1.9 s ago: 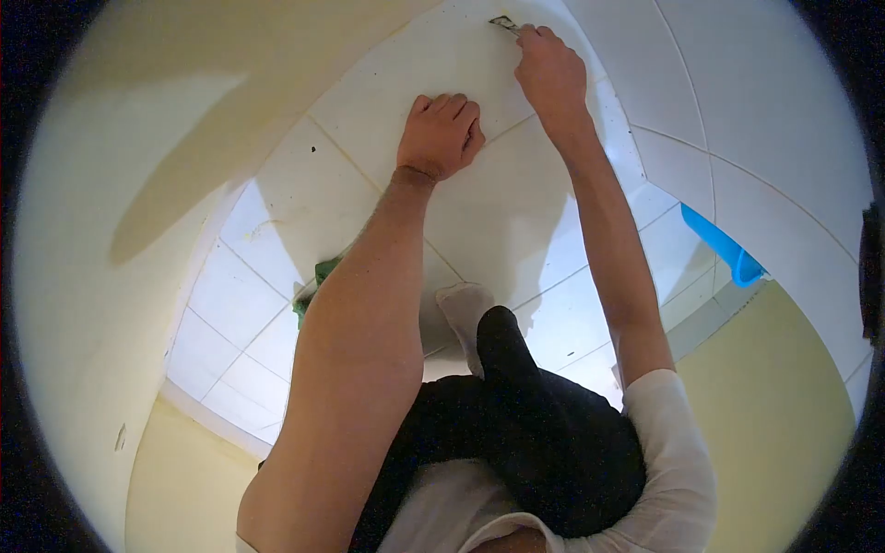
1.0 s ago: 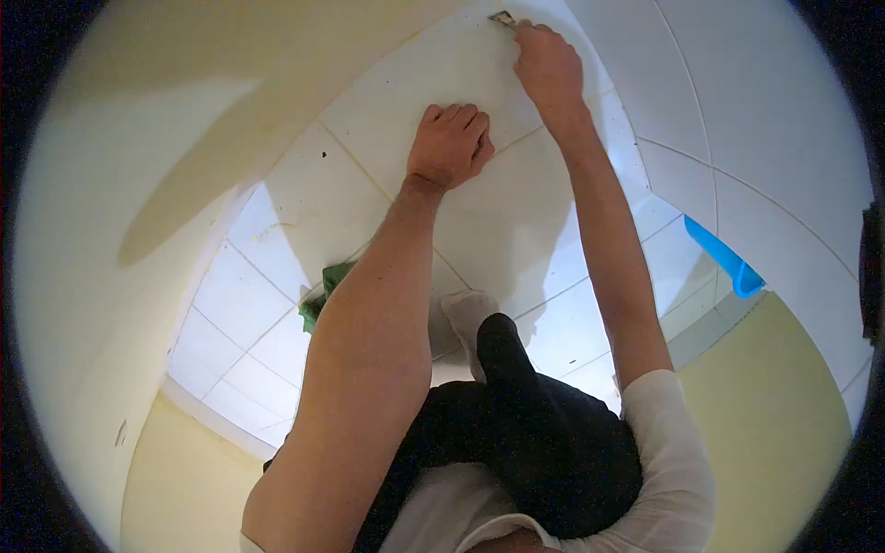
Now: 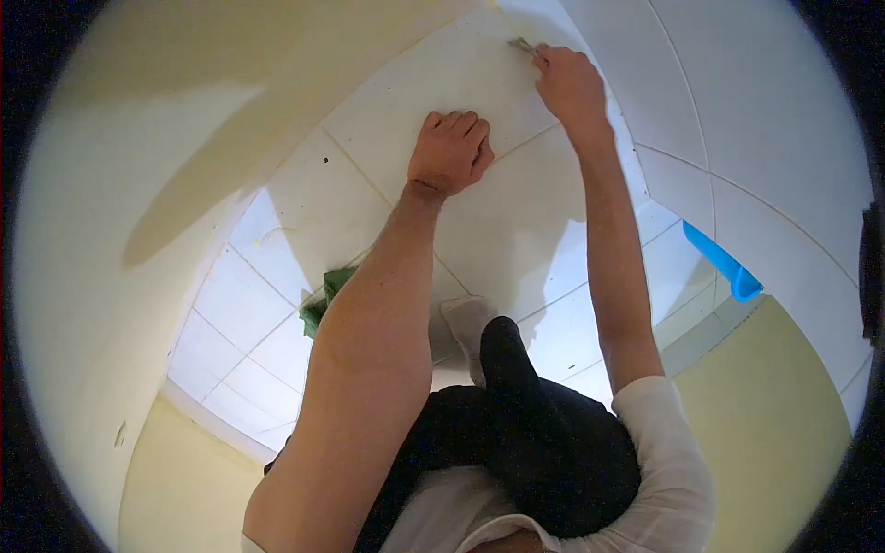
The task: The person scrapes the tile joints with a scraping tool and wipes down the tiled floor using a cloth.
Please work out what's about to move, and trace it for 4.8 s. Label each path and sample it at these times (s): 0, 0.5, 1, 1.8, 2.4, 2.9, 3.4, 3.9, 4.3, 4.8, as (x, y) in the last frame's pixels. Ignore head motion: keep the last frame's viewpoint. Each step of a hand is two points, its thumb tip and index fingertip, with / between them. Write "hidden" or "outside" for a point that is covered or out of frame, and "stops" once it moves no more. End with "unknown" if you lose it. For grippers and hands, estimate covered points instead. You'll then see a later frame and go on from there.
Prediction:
small metal scraper: (528, 48) (524, 43) (523, 31) (547, 61) (549, 62) (558, 73) (550, 70) (538, 65) (565, 106) (563, 101)
right hand: (535, 59)/(537, 51) (531, 51)/(534, 47) (527, 37)/(527, 36) (551, 65)/(552, 65) (551, 73)/(555, 60) (562, 83)/(564, 73) (554, 83)/(554, 67) (544, 83)/(542, 69) (570, 119)/(569, 106) (568, 117)/(566, 97)

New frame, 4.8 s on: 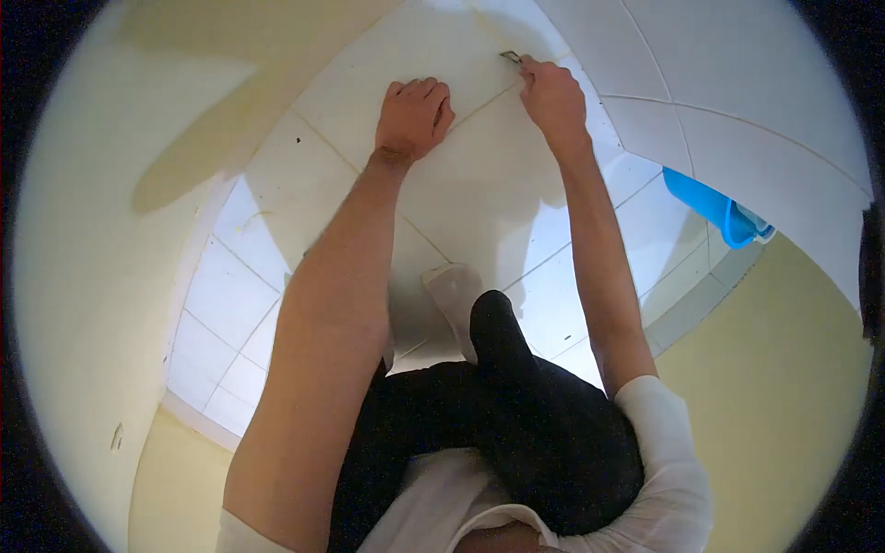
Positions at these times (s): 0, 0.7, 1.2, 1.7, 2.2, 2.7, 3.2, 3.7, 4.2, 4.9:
small metal scraper: (517, 59) (516, 53) (516, 36) (513, 29) (512, 30) (535, 66) (612, 163) (650, 188) (625, 196) (603, 183)
green cloth: (311, 271) (311, 271) (311, 271) (311, 271) (311, 271) (316, 287) (250, 321) (448, 121) (456, 97) (430, 73)
left hand: (445, 103)/(441, 99) (322, 310)/(296, 265) (337, 310)/(301, 269) (337, 308)/(303, 270) (337, 308)/(302, 271) (309, 308)/(292, 276) (204, 342)/(223, 327) (520, 121)/(513, 101) (546, 114)/(553, 110) (508, 77)/(520, 64)
right hand: (523, 73)/(520, 56) (537, 65)/(518, 47) (545, 41)/(516, 29) (523, 27)/(516, 31) (515, 25)/(522, 25) (567, 69)/(539, 57) (615, 173)/(617, 151) (647, 199)/(659, 177) (628, 210)/(632, 185) (611, 194)/(612, 173)

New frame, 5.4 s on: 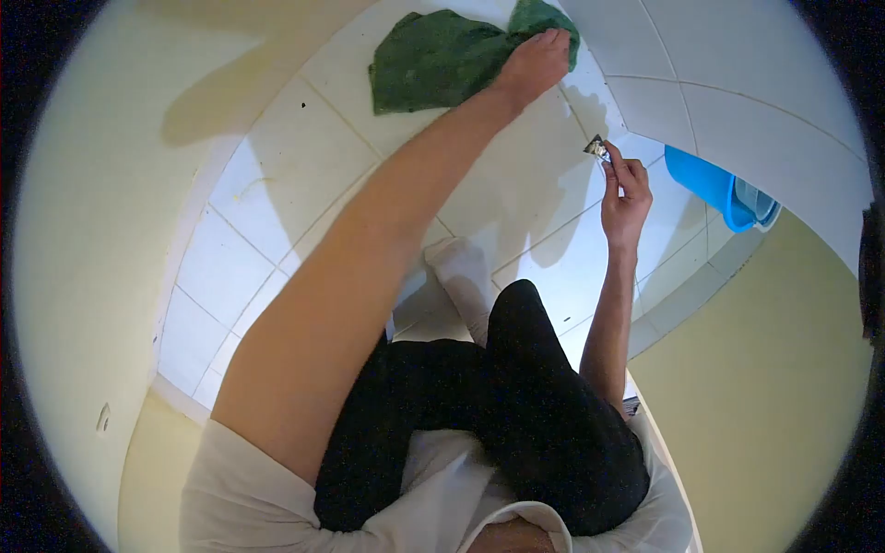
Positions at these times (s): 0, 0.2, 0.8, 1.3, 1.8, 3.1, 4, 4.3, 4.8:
small metal scraper: (600, 152) (594, 147) (588, 155) (560, 153) (566, 161) (577, 173) (560, 157) (577, 171) (585, 180)
green cloth: (466, 57) (469, 52) (474, 44) (455, 54) (467, 43) (393, 18) (370, 17) (383, 23) (378, 23)
left hand: (554, 65)/(553, 55) (557, 59)/(555, 50) (564, 49)/(566, 39) (532, 74)/(533, 63) (548, 59)/(553, 48) (485, 7)/outside outside outside outside
right hand: (608, 167)/(607, 144) (602, 160)/(600, 137) (598, 167)/(593, 145) (573, 168)/(569, 146) (578, 174)/(574, 153) (586, 185)/(582, 164) (573, 170)/(567, 147) (587, 183)/(585, 162) (596, 191)/(595, 172)

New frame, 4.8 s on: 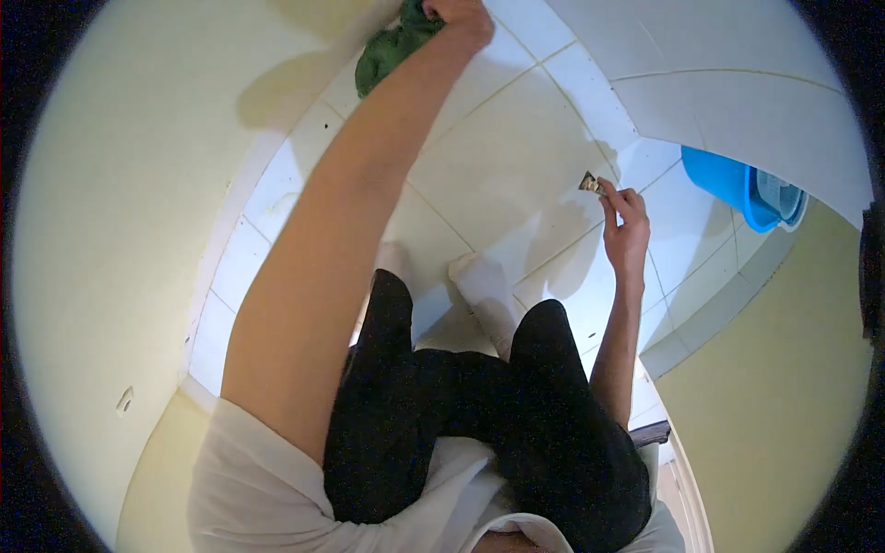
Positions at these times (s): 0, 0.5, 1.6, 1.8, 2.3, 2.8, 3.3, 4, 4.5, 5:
small metal scraper: (596, 188) (583, 168) (584, 179) (583, 175) (565, 186) (547, 184) (482, 154) (352, 144) (349, 154) (426, 72)
green cloth: (394, 50) (436, 77) (316, 207) (294, 338) (378, 425) (386, 416) (389, 415) (367, 374) (377, 368) (391, 143)
left hand: (469, 20)/(462, 7) (467, 62)/(475, 45) (334, 191)/(326, 190) (281, 327)/(274, 329) (364, 437)/(351, 432) (379, 427)/(358, 422) (385, 420)/(357, 414) (372, 380)/(350, 373) (371, 374)/(353, 358) (409, 149)/(394, 122)
right hand: (608, 199)/(605, 178) (596, 179)/(592, 158) (595, 186)/(589, 167) (588, 188)/(583, 167) (569, 189)/(562, 178) (545, 193)/(544, 183) (508, 163)/(482, 151) (384, 133)/(350, 140) (379, 136)/(346, 147) (456, 82)/(421, 69)

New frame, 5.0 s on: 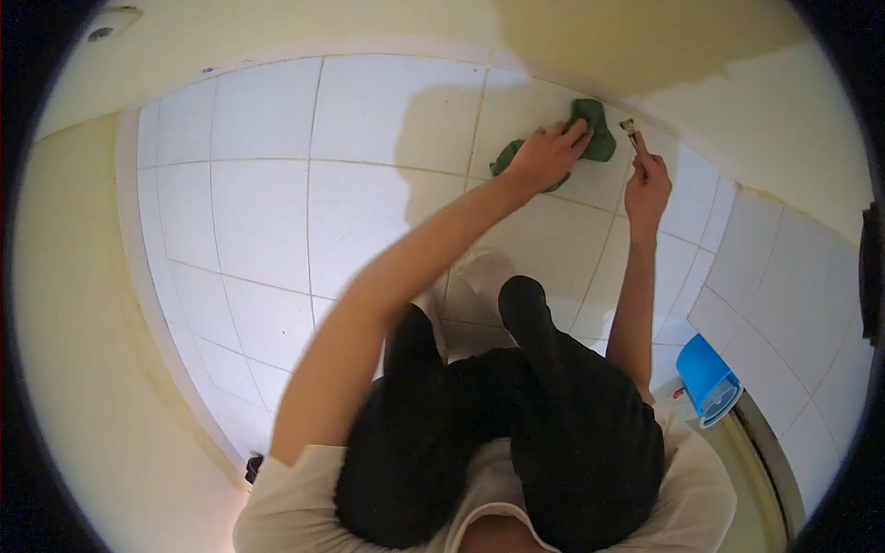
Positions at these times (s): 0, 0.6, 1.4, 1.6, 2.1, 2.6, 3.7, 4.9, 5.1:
small metal scraper: (633, 137) (610, 140) (595, 133) (598, 135) (585, 123) (582, 130) (520, 145) (556, 167) (534, 177)
green cloth: (560, 142) (488, 129) (488, 151) (491, 118) (515, 136) (382, 101) (290, 114) (271, 216) (290, 265)
left hand: (566, 159)/(578, 134) (487, 138)/(477, 128) (524, 163)/(523, 154) (519, 122)/(514, 109) (554, 138)/(550, 124) (382, 79)/(364, 62) (295, 84)/(286, 66) (270, 201)/(255, 183) (286, 252)/(266, 237)
right hand: (638, 162)/(634, 133) (622, 163)/(616, 137) (607, 156)/(601, 129) (610, 157)/(606, 130) (597, 143)/(590, 118) (590, 147)/(585, 123) (537, 160)/(523, 138) (567, 184)/(562, 158) (548, 196)/(541, 171)

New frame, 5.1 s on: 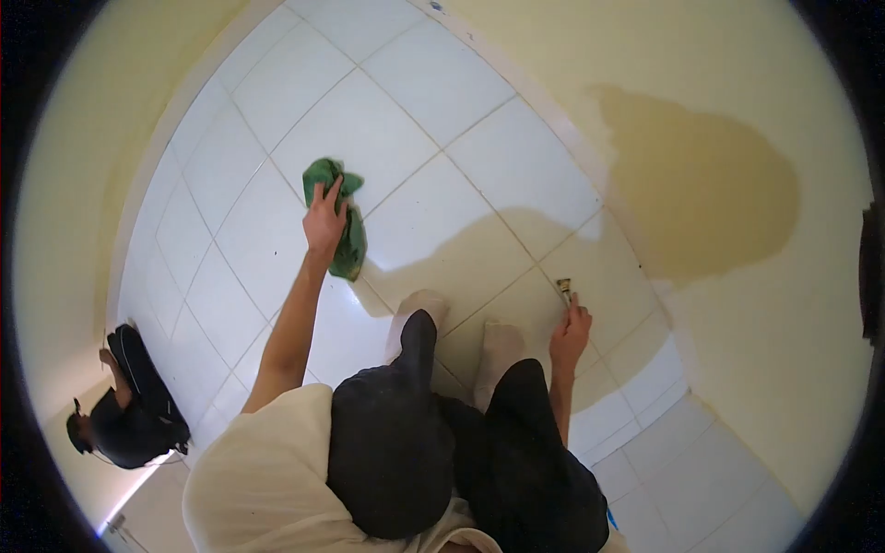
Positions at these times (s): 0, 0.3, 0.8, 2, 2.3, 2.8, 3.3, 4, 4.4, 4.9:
small metal scraper: (567, 294) (481, 279) (479, 274) hidden hidden hidden hidden (437, 277) (355, 285) (355, 285)
green cloth: (339, 214) (334, 234) (329, 230) (319, 219) (318, 219) (319, 216) (318, 218) (301, 222) (333, 170) (483, 237)
left hand: (345, 202)/(341, 176) (343, 228)/(334, 202) (341, 223)/(330, 200) (336, 222)/(323, 196) (335, 222)/(323, 196) (336, 220)/(324, 195) (335, 221)/(324, 196) (295, 200)/(274, 172) (306, 180)/(326, 148) (438, 239)/(443, 204)
right hand: (567, 313)/(574, 294) (501, 301)/(497, 276) (489, 293)/(489, 274) unknown

